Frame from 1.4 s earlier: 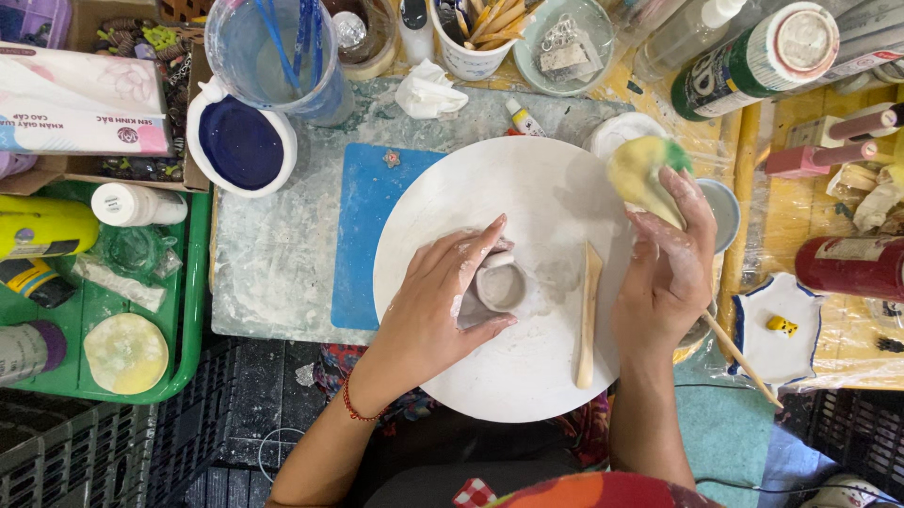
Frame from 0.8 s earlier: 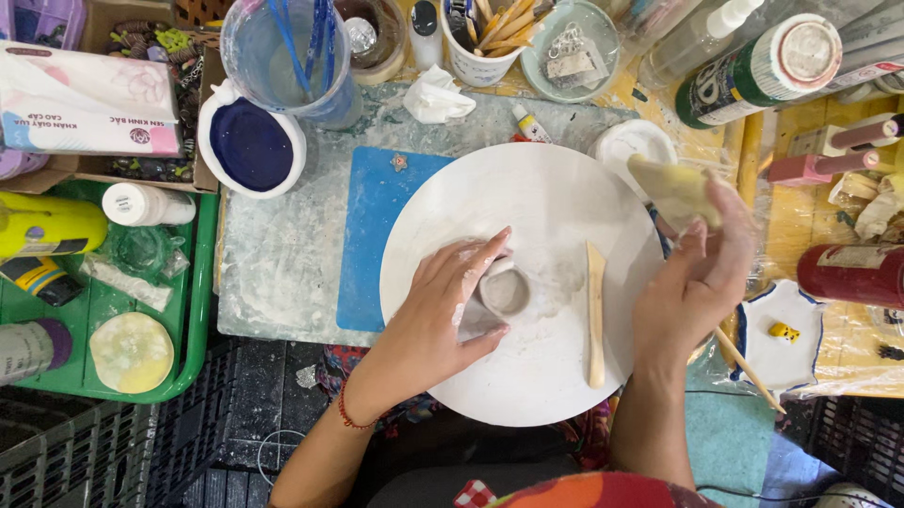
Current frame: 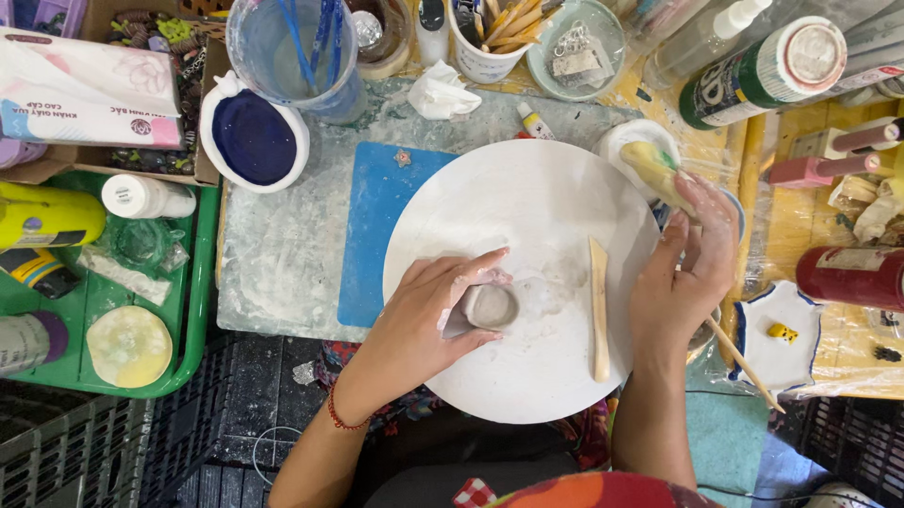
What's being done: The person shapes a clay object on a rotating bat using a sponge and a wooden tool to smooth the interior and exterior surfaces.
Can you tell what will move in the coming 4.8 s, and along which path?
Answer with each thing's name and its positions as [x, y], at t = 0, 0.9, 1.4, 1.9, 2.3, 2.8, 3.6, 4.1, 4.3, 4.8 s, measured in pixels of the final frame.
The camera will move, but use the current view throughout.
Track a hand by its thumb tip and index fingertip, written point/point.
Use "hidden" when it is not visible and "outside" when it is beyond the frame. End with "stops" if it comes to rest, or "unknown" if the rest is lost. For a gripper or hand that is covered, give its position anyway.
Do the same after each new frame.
yellow-green round sponge: [655, 172] [636, 165] [634, 167] [633, 152] [636, 150] [643, 147] [646, 152] stops
small gray clay cup: [490, 306] [499, 304] [497, 285] [497, 280] [502, 282] [504, 282] [513, 277] [504, 277] [508, 283] [527, 290]
left hand: [502, 346]/[506, 249] [497, 352]/[511, 230] [487, 323]/[497, 219] [506, 317]/[514, 232] [509, 317]/[511, 215] [510, 314]/[510, 220] [515, 310]/[517, 219] [513, 313]/[497, 217] [509, 321]/[510, 232] [517, 329]/[525, 239]
right hand: [681, 215]/[679, 187] [646, 213]/[659, 159] [632, 216]/[658, 163] [622, 226]/[615, 198] [623, 225]/[614, 204] [618, 225]/[627, 198] [642, 229]/[688, 172] [631, 239]/[640, 209] [532, 297]/[556, 243] [545, 296]/[559, 278]

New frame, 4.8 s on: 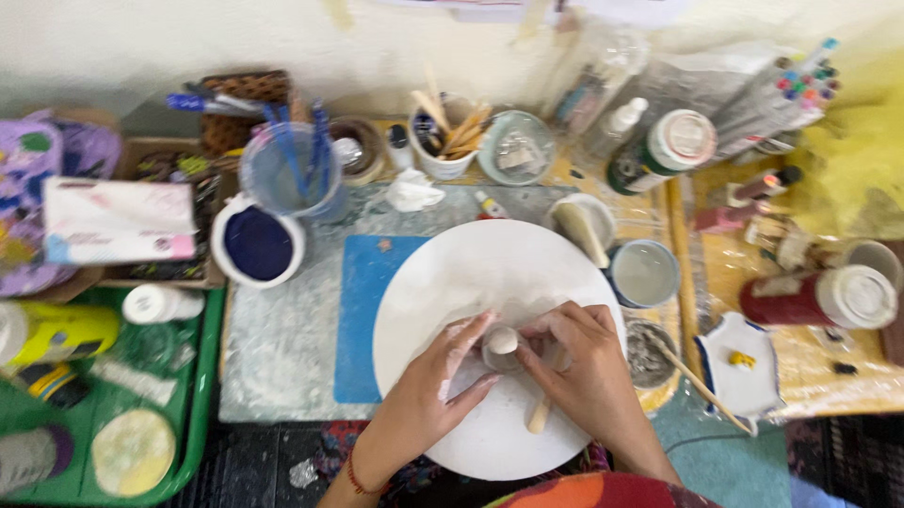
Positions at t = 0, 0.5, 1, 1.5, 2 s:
small gray clay cup: [501, 349] [712, 339] [759, 272] [780, 266] [805, 260]
left hand: [498, 386]/[490, 304] [628, 419]/[681, 331] [692, 358]/[737, 285] [694, 326]/[723, 273] [686, 288]/[710, 278]
right hand: [520, 354]/[528, 336] [731, 342]/[746, 310] [777, 261]/[798, 252] [753, 245]/[756, 232] [755, 290]/[767, 279]

